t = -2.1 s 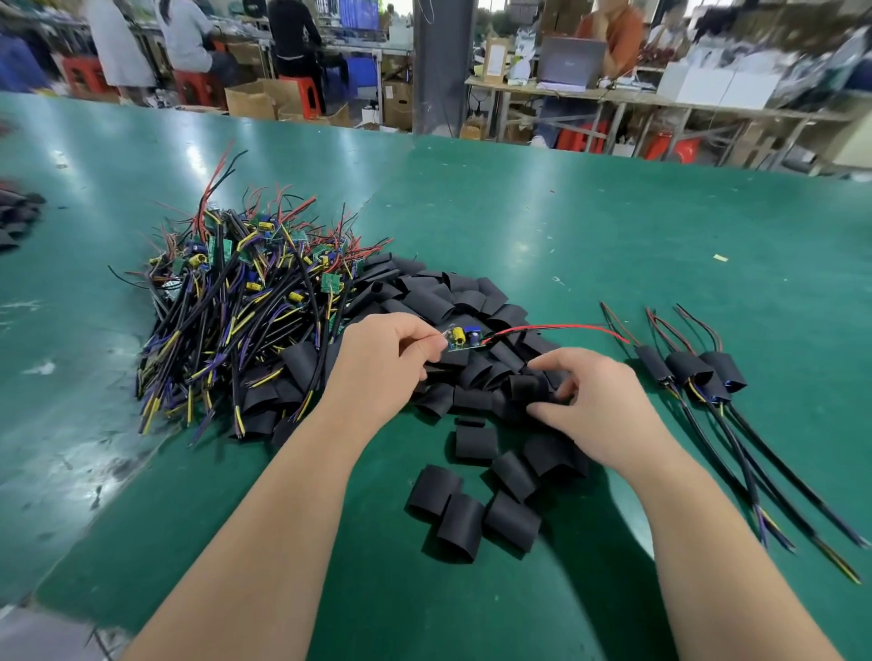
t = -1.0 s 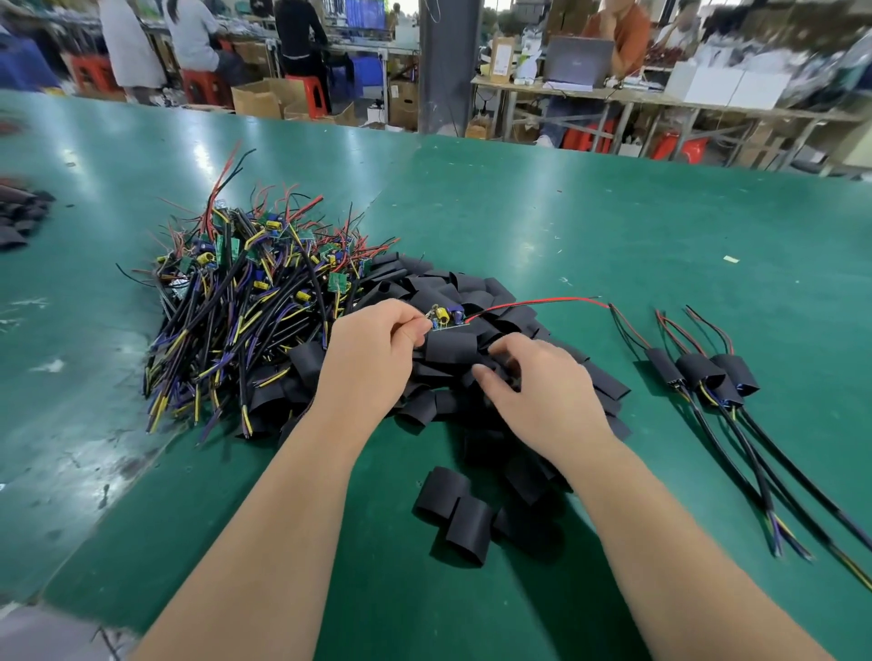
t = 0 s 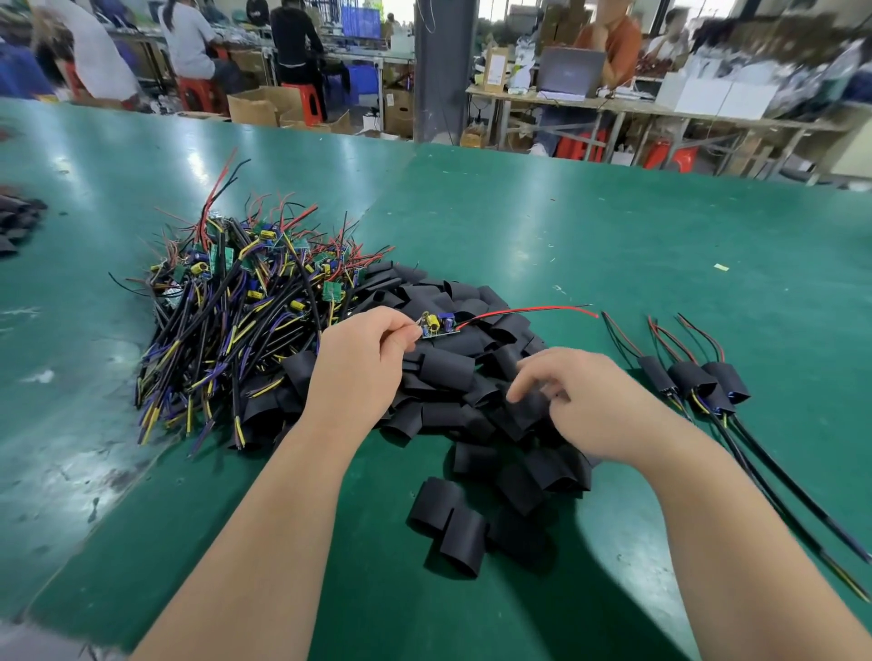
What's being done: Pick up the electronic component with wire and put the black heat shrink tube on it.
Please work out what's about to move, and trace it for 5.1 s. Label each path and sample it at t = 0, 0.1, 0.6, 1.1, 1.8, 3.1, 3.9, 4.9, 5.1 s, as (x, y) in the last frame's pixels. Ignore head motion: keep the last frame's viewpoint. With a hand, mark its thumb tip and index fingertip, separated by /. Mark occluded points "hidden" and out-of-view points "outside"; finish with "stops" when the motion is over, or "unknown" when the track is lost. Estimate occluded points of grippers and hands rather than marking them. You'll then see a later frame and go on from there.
wired circuit board: (436, 326) (438, 326) (435, 323) (451, 331) (476, 348) (514, 359) (507, 363) (644, 389) (640, 389)
black heat shrink tube: hidden hidden (531, 396) (642, 329) (580, 340) (530, 360) (510, 364) (641, 388) (637, 387)
left hand: (408, 321)/(413, 333) (408, 322)/(414, 335) (406, 320)/(412, 332) (420, 328)/(428, 341) (449, 345)/(456, 362) (477, 355)/(483, 365) (474, 358)/(477, 361) (338, 327)/(299, 317) (325, 322)/(312, 330)
right hand: (566, 397)/(505, 401) (544, 379)/(520, 381) (506, 425)/(516, 406) (667, 322)/(628, 319) (582, 341)/(584, 329) (531, 364)/(527, 353) (510, 369)/(507, 339) (654, 384)/(647, 362) (644, 380)/(635, 360)

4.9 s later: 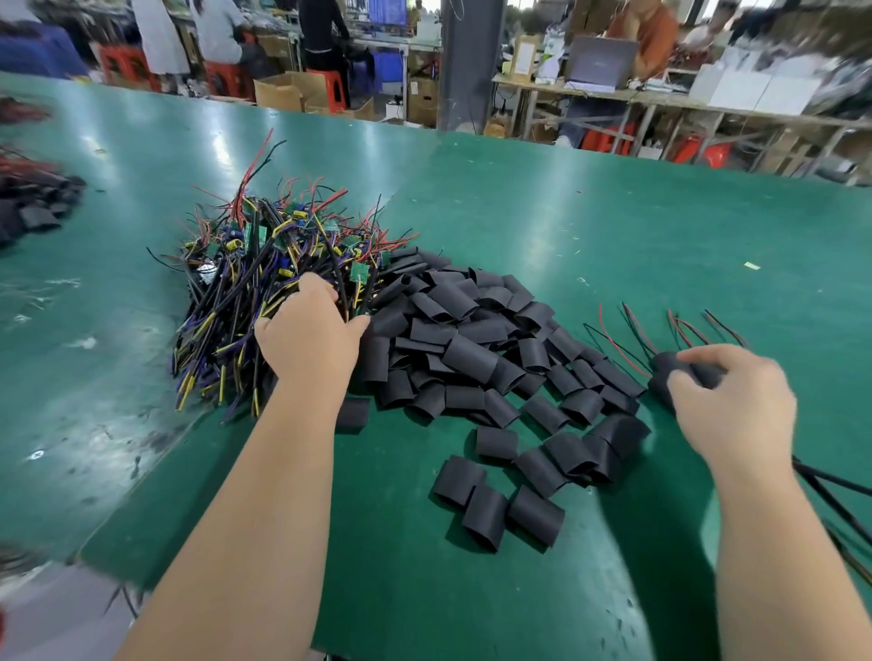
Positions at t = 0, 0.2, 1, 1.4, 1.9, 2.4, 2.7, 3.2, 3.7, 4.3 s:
black heat shrink tube: (668, 380) (665, 379) (679, 395) stops
wired circuit board: hidden hidden (507, 170) (614, 337) (605, 321) (554, 339) (569, 342) (461, 311) (451, 299) (468, 311)
black heat shrink tube: hidden hidden hidden hidden hidden hidden hidden hidden (507, 351) (672, 318)
left hand: (365, 308)/(328, 297) (353, 303)/(340, 310) (439, 270)/(448, 283) (481, 308)/(489, 323) (478, 309)/(470, 284) (517, 329)/(521, 323) (532, 337)/(534, 321) (439, 303)/(442, 307) (421, 298)/(426, 306) (436, 307)/(449, 313)
right hand: (680, 378)/(675, 356) (670, 372)/(662, 352) (555, 339)/(532, 329) (612, 324)/(568, 341) (620, 322)/(607, 323) (554, 326)/(571, 341) (586, 308)/(579, 338) (503, 378)/(492, 368) (480, 362)/(491, 324) (693, 311)/(655, 304)

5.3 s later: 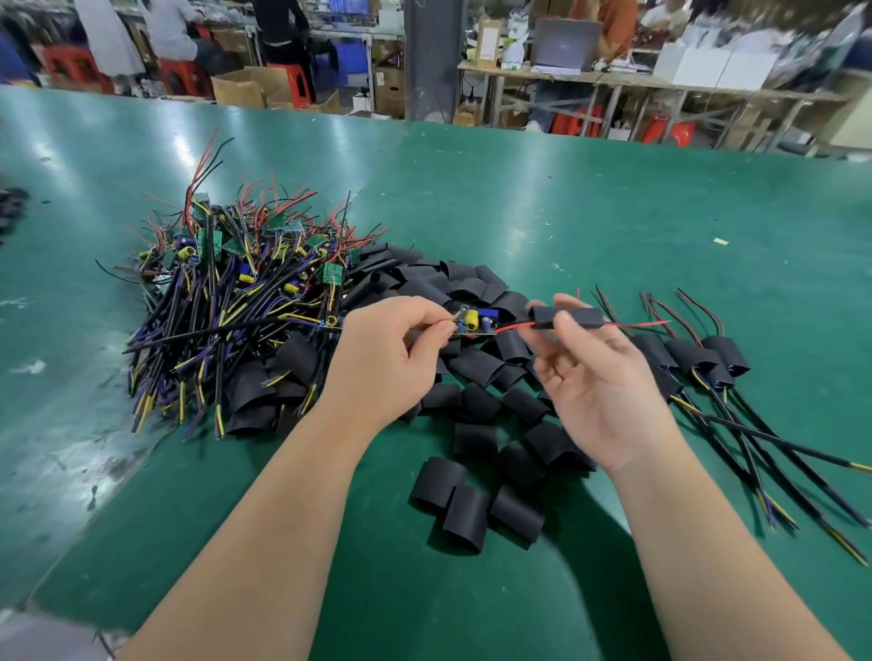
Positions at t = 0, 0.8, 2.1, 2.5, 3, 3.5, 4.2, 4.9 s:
wired circuit board: (476, 322) (517, 340) (653, 358) stops
black heat shrink tube: (567, 318) (524, 340) (652, 356) stops
wired circuit board: (331, 324) (331, 324) (341, 294) (461, 325) (447, 309) (423, 275) (453, 287) (478, 303)
black heat shrink tube: hidden hidden hidden hidden hidden (435, 353) (609, 311) (641, 298)
left hand: (442, 320)/(452, 328) (470, 339)/(475, 345) (328, 294)/(326, 281) (442, 330)/(451, 298) (424, 303)/(429, 295) (390, 276)/(394, 277) (408, 282)/(418, 283) (433, 295)/(438, 294)
right hand: (557, 322)/(556, 298) (506, 331)/(504, 330) (671, 327)/(653, 314) (497, 333)/(489, 309) (464, 355)/(465, 321) (423, 351)/(438, 349) (628, 300)/(604, 305) (665, 286)/(627, 287)

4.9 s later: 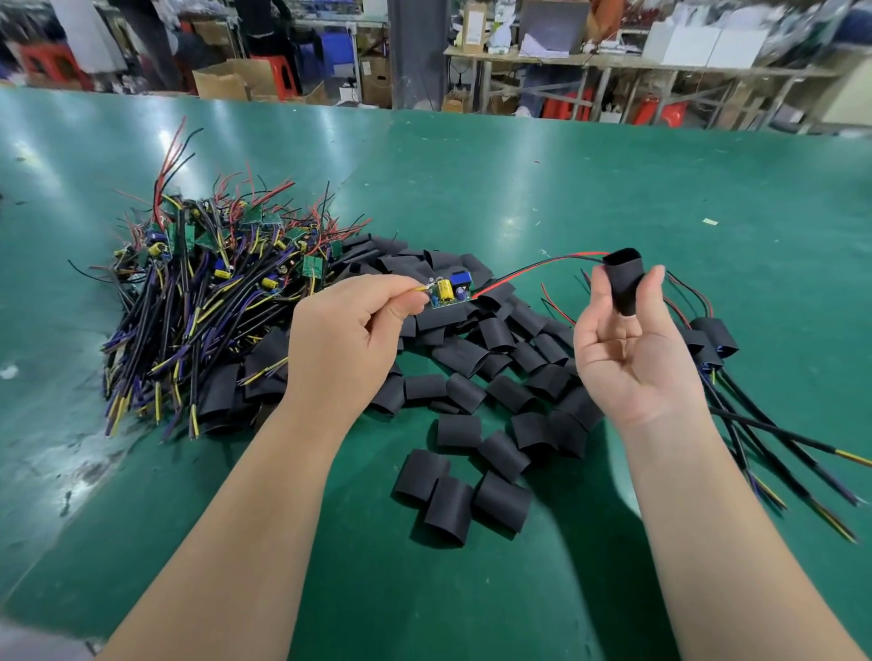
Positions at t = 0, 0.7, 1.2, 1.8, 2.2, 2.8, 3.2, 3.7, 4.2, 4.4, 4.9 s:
wired circuit board: (450, 289) (446, 277) (450, 283) (462, 309) (464, 306) (475, 310) (478, 310) (481, 318) (494, 331) (496, 328) (561, 285)
black heat shrink tube: (624, 279) (619, 284) (619, 286) (620, 297) (622, 300) (536, 297) (530, 304) (515, 316) (501, 331) (503, 328) (564, 285)
left hand: (409, 284)/(414, 282) (403, 273)/(412, 273) (407, 279)/(413, 280) (422, 298)/(425, 294) (422, 295)/(425, 292) (438, 300)/(445, 303) (442, 305)/(453, 304) (437, 307)/(449, 317) (449, 325)/(456, 331) (450, 319)/(461, 331) (441, 298)/(438, 318)
right hand: (647, 266)/(610, 269) (643, 266)/(603, 275) (644, 265)/(599, 271) (644, 274)/(593, 299) (642, 277)/(592, 300) (535, 304)/(531, 286) (532, 300)/(523, 300) (508, 339)/(508, 298) (497, 345)/(484, 315) (490, 343)/(488, 311) (552, 290)/(547, 286)

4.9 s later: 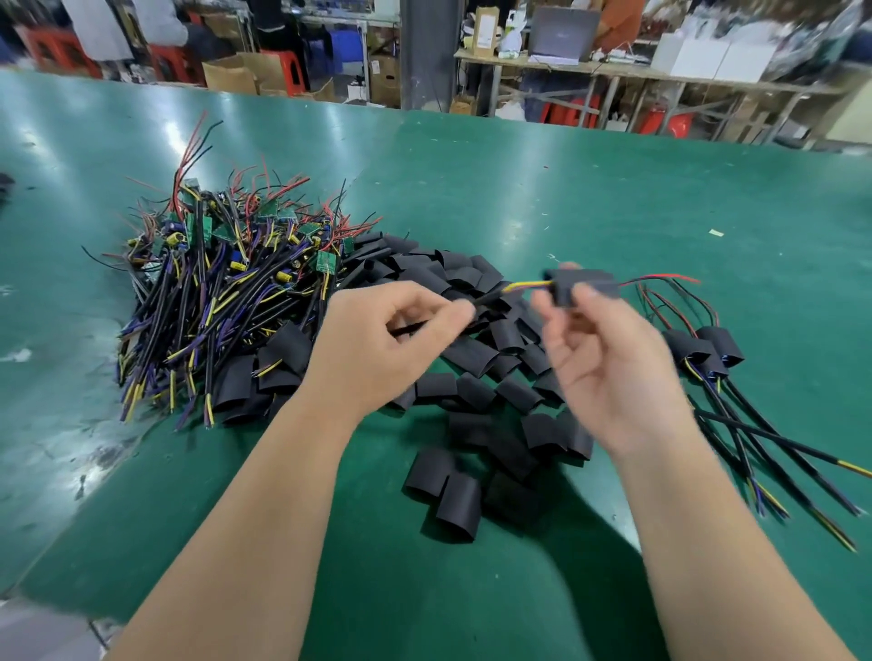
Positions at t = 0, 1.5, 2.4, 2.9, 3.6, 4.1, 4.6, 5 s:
wired circuit board: (580, 288) hidden (678, 342) stops
black heat shrink tube: (583, 288) hidden (676, 339) stops
wired circuit board: hidden (359, 211) (508, 328) (523, 326) (509, 330) (458, 285) stops
left hand: (460, 297)/(454, 317) (307, 264)/(321, 251) (481, 344)/(482, 317) (497, 321)/(493, 316) (486, 337)/(488, 325) (428, 299)/(436, 309) (427, 298)/(434, 305) (427, 300)/(434, 314)
right hand: (568, 293)/(564, 288) (612, 331)/(601, 312) (525, 319)/(542, 329) (535, 312)/(543, 317) (527, 320)/(538, 320) (506, 312)/(525, 312) (445, 361)/(483, 353) (509, 329)/(517, 334)

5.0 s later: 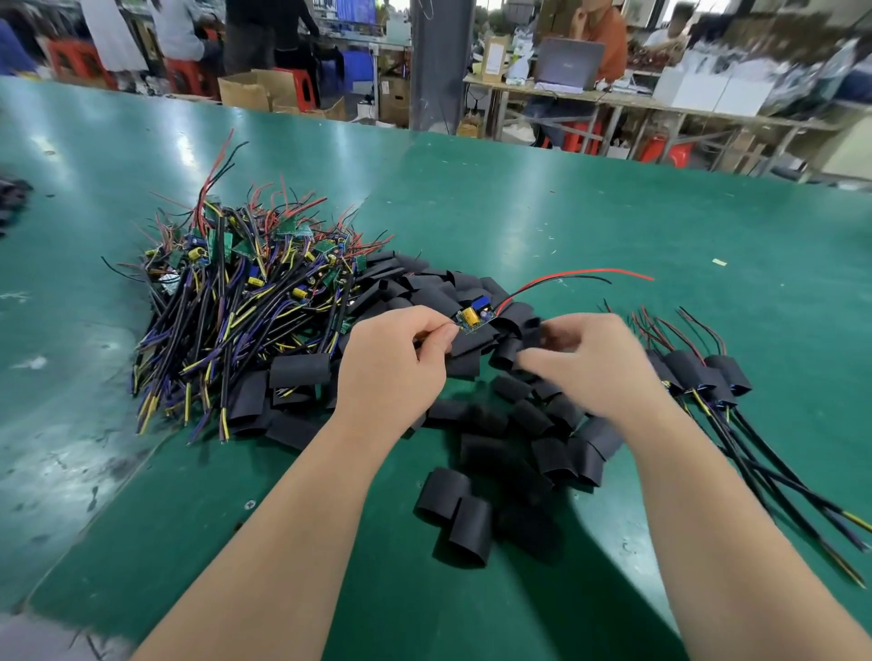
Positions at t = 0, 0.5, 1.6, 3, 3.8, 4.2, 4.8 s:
wired circuit board: (474, 313) (493, 328) (494, 332) (543, 355) (709, 298) (673, 366) (689, 376)
black heat shrink tube: (534, 337) (653, 325) (653, 313) (550, 354) (709, 297) (673, 364) (688, 373)
left hand: (443, 324)/(449, 337) (456, 337)/(467, 346) (456, 339)/(467, 348) (492, 356)/(507, 366) (342, 322)/(327, 296) (338, 316)/(328, 322) (365, 273)/(384, 272)
right hand: (521, 354)/(529, 359) (670, 327)/(623, 321) (664, 316)/(647, 306) (545, 370)/(542, 335) (703, 297)/(714, 289) (654, 368)/(671, 335) (541, 362)/(544, 324)

